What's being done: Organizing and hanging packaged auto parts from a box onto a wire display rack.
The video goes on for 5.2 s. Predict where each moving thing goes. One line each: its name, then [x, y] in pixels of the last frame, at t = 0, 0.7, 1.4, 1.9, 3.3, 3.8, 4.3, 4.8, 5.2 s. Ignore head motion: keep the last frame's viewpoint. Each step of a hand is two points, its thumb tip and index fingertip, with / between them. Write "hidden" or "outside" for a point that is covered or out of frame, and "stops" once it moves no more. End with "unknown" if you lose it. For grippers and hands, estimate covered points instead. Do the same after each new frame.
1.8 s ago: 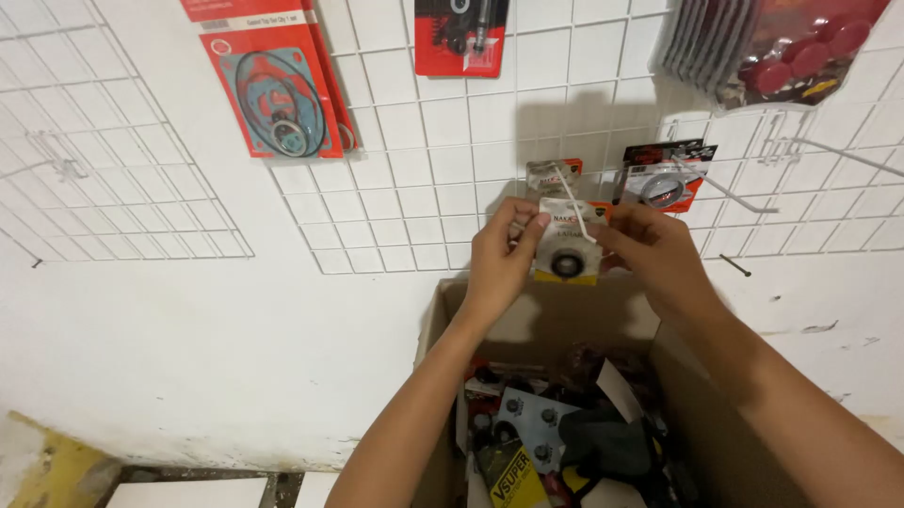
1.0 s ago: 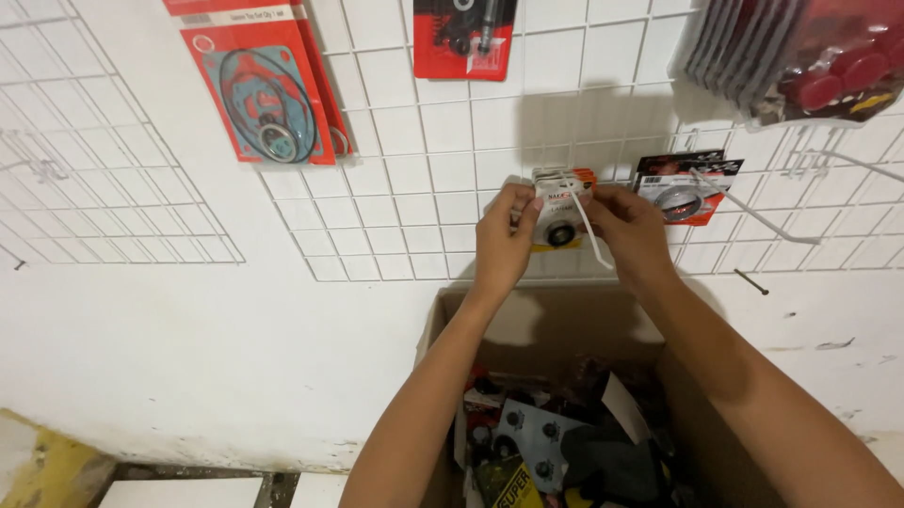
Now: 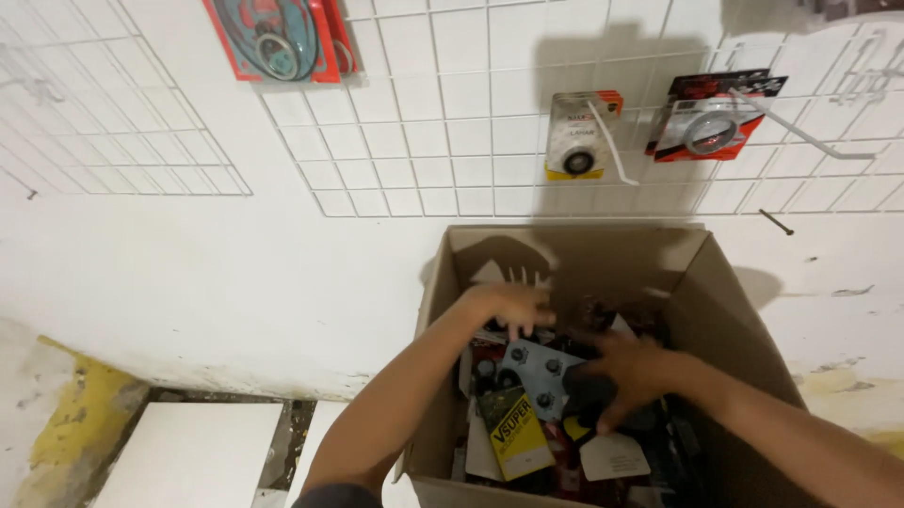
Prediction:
black and red parts package with white back: [613, 453] [611, 448] [595, 285] [599, 303] [628, 336] [638, 342] [608, 337] [616, 333] [626, 338]
gray and yellow cleaning cloth: [596, 394] [684, 351] [634, 294] [587, 330] [647, 270] [667, 297] [608, 295] [673, 275] [636, 298]
left hand: [552, 319]/[549, 289] [594, 437]/[581, 401] [571, 236]/[567, 225] [540, 243]/[606, 277] [601, 287]/[603, 308] [652, 335]/[638, 333] [618, 341]/[618, 346] [615, 342]/[623, 333] [621, 366]/[634, 341]
right hand: [607, 434]/[576, 376] [650, 354]/[598, 323] [633, 280]/[622, 260] [596, 347]/[566, 330] [641, 296]/[630, 251] [642, 255]/[649, 278] [595, 304]/[580, 278] [699, 237]/[674, 226] [638, 267]/[635, 282]

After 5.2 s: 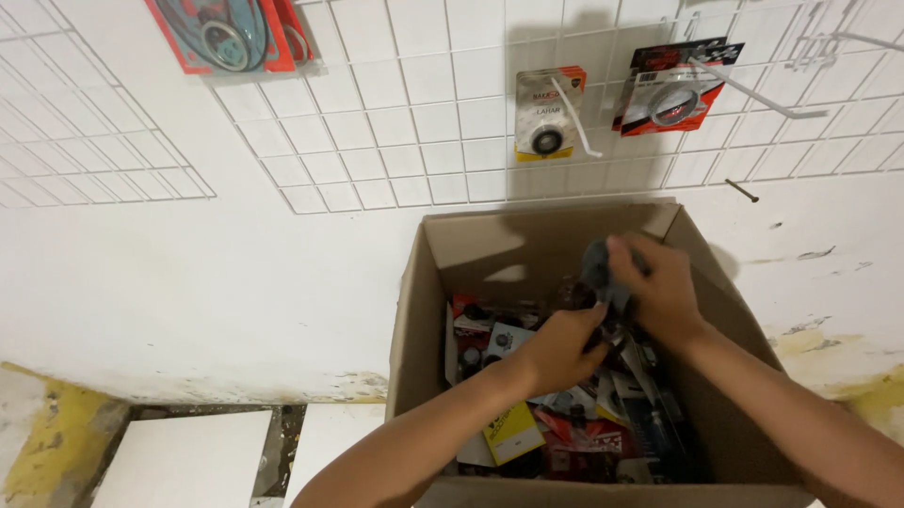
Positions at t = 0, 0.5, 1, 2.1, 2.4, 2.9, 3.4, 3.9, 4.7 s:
black and red parts package with white back: [599, 313] [597, 320] [584, 327] [599, 314] [622, 308] [596, 300] [575, 289] [552, 276] [542, 255]
gray and yellow cleaning cloth: [606, 275] [592, 277] [584, 287] [594, 257] [654, 241] [633, 247] [619, 254] [597, 267] [618, 278]
left hand: [600, 345]/[611, 320] [603, 347]/[611, 325] [590, 342]/[589, 344] [598, 322]/[609, 313] [619, 337]/[635, 320] [608, 295]/[609, 290] [572, 255]/[578, 277] [532, 245]/[548, 269] [523, 235]/[525, 241]
right hand: [608, 246]/[606, 262] [593, 245]/[607, 274] [575, 290]/[577, 267] [613, 268]/[613, 235] [654, 215]/[656, 222] [622, 209]/[610, 237] [596, 238]/[598, 258] [582, 259]/[588, 242] [636, 215]/[635, 235]

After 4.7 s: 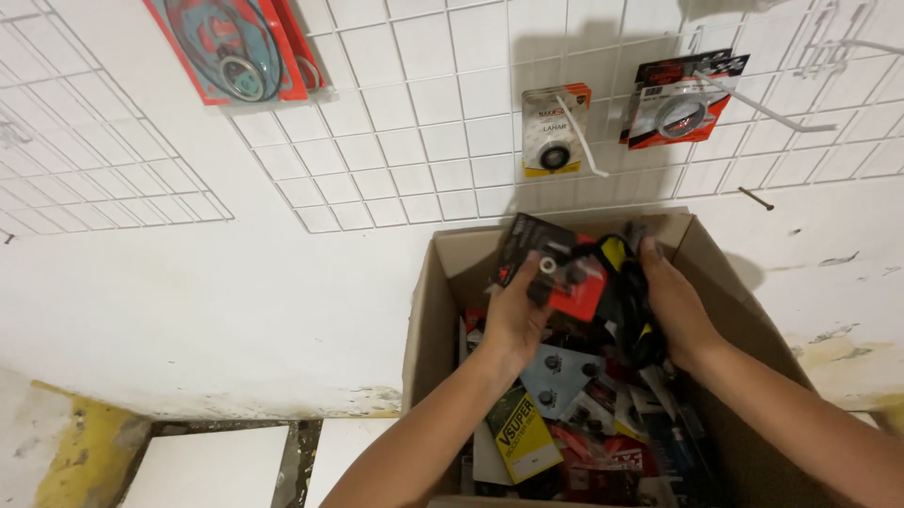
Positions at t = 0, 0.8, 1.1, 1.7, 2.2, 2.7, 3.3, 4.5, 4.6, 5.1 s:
black and red parts package with white back: [552, 268] [585, 284] [569, 262] [552, 265] [561, 270] [572, 260] [573, 253] [551, 271] [552, 274] [558, 271]
gray and yellow cleaning cloth: [629, 289] [645, 247] [669, 249] [632, 270] [620, 270] [571, 286] [573, 267] [582, 271] [580, 257] [593, 250]
left hand: [533, 249]/[535, 254] [573, 276]/[562, 257] [545, 269]/[534, 249] [536, 272]/[524, 256] [552, 286]/[548, 270] [538, 280]/[542, 270] [541, 265]/[573, 259] [541, 239]/[556, 261] [542, 242]/[550, 260] [534, 247]/[548, 251]
right hand: [643, 227]/[644, 246] [634, 238]/[633, 254] [696, 216]/[681, 216] [629, 243]/[662, 232] [605, 292]/[619, 260] [586, 323]/[562, 298] [597, 280]/[612, 259] [568, 332]/[563, 246] [600, 287]/[578, 233] [590, 282]/[578, 248]

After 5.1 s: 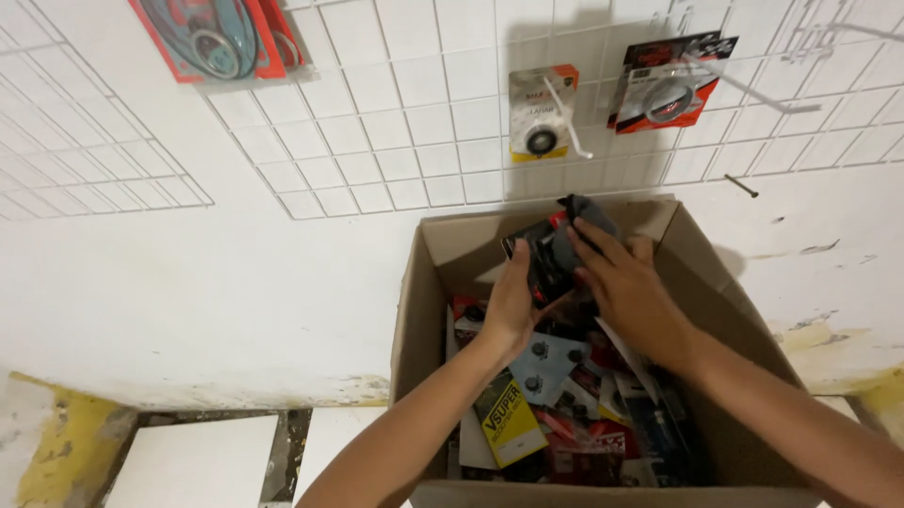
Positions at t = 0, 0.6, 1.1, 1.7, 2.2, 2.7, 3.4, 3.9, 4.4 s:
black and red parts package with white back: [547, 258] [571, 245] [545, 285] [566, 297] [571, 293] [563, 269] [544, 264] [542, 264] [555, 269]
gray and yellow cleaning cloth: [582, 237] [648, 230] [569, 285] [597, 231] [569, 257] [530, 304] [559, 300] [550, 308] [568, 279]
left hand: [523, 233]/[537, 238] [536, 224]/[552, 247] [535, 220]/[528, 233] [539, 254]/[575, 261] [536, 248]/[579, 262] [529, 237]/[581, 223] [517, 230]/[564, 211] [505, 231]/[554, 228] [516, 232]/[556, 247]
right hand: [578, 269]/[567, 235] [684, 182]/[651, 187] [552, 328]/[553, 270] [599, 280]/[579, 234] [557, 321]/[546, 283] [564, 348]/[538, 331] [573, 360]/[543, 335] [562, 347]/[540, 321] [573, 304]/[556, 279]

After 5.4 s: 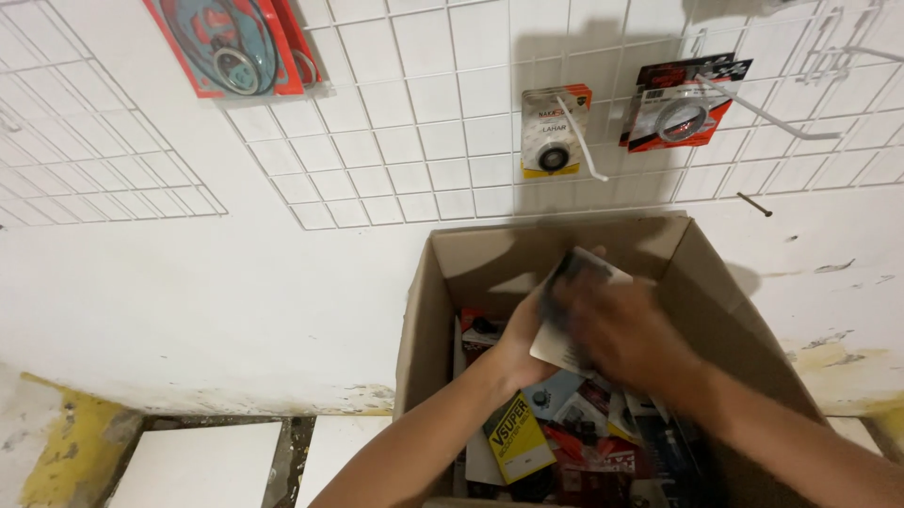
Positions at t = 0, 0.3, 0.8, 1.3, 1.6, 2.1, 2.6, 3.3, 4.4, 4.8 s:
black and red parts package with white back: [579, 312] [577, 308] [554, 296] [552, 286] [569, 305] [570, 272] [522, 250] [540, 258] [581, 300] [594, 308]
gray and yellow cleaning cloth: [571, 294] [605, 253] [582, 285] [568, 318] [592, 272] [593, 353] [645, 279] [610, 278] [586, 267] [585, 257]
left hand: [585, 259]/[618, 278] [548, 267]/[577, 281] [524, 250]/[552, 270] [520, 243]/[564, 255] [546, 261]/[580, 276] [535, 247]/[539, 226] [496, 239]/[480, 237] [511, 246]/[491, 247] [554, 269]/[561, 262] [575, 274]/[578, 266]
right hand: [567, 324]/[557, 289] [600, 275]/[594, 238] [577, 313]/[567, 280] [573, 340]/[569, 330] [593, 275]/[583, 243] [582, 309]/[589, 273] [667, 257]/[651, 239] [600, 293]/[599, 268] [601, 295]/[578, 272] [593, 280]/[575, 260]

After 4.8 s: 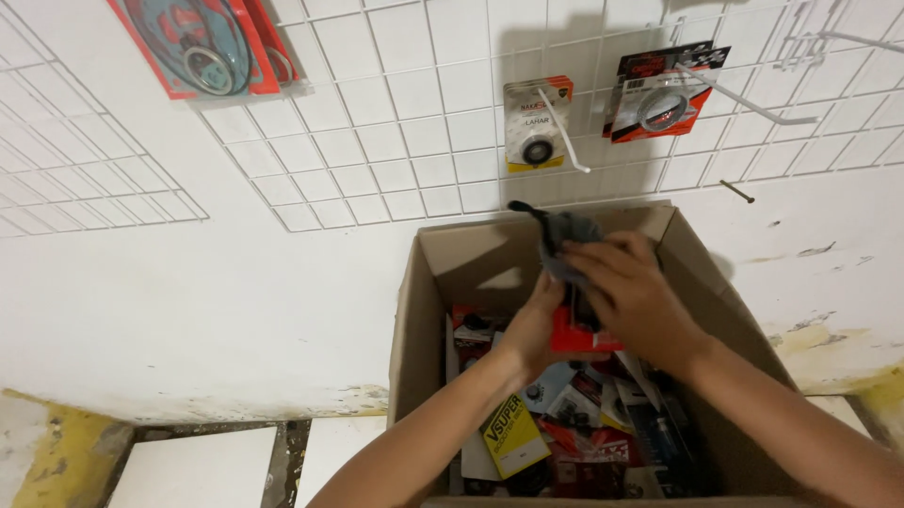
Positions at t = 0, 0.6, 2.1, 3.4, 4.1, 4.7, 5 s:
black and red parts package with white back: [582, 301] [591, 321] [540, 254] [555, 282] [567, 284] [535, 268] [557, 295]
gray and yellow cleaning cloth: [571, 250] [565, 261] [596, 266] [564, 285] [572, 273] [560, 310] [588, 269]
left hand: [561, 267]/[565, 259] [608, 280]/[617, 249] [500, 220]/[490, 216] [513, 242]/[563, 254] [524, 240]/[579, 271] [483, 240]/[524, 254] [519, 249]/[539, 259]
right hand: [579, 272]/[561, 253] [591, 272]/[567, 265] [611, 269]/[589, 255] [595, 304]/[566, 298] [603, 287]/[580, 282] [587, 328]/[559, 327] [602, 274]/[585, 261]

